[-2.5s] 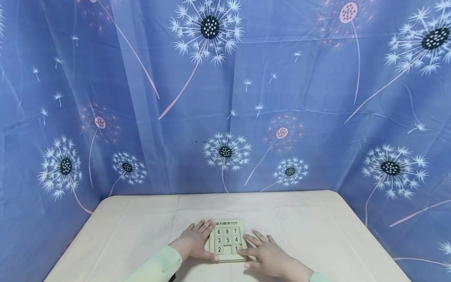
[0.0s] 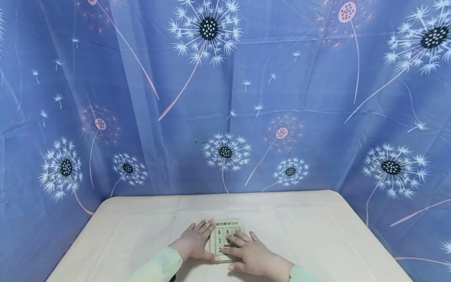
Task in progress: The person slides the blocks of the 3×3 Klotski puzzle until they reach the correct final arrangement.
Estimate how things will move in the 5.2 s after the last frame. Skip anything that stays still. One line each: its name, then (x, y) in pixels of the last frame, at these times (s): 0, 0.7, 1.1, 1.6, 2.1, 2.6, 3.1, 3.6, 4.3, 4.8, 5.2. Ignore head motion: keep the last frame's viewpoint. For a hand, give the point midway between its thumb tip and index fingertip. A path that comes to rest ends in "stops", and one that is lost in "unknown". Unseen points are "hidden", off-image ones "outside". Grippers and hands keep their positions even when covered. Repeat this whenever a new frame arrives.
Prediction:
number 2 puzzle tile: (220, 250) (221, 251) (224, 250) (226, 249) stops
right hand: (226, 260) (227, 261) (231, 260) (233, 260) (236, 259) (237, 259) (234, 250) (230, 245) (226, 248) stops

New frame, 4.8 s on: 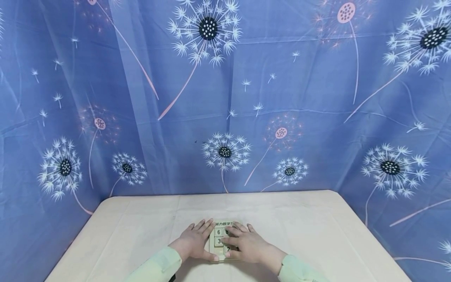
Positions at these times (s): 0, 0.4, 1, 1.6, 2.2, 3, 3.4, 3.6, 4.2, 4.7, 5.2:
number 3 puzzle tile: (219, 241) (219, 243) (219, 245) (219, 247) stops

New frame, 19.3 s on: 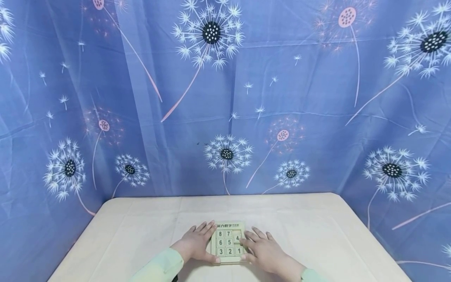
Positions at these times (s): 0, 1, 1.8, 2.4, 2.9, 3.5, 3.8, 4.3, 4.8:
right hand: (242, 249) (241, 244) (241, 243) (243, 252) (244, 264) (244, 264) (243, 262) (242, 260) (242, 259)

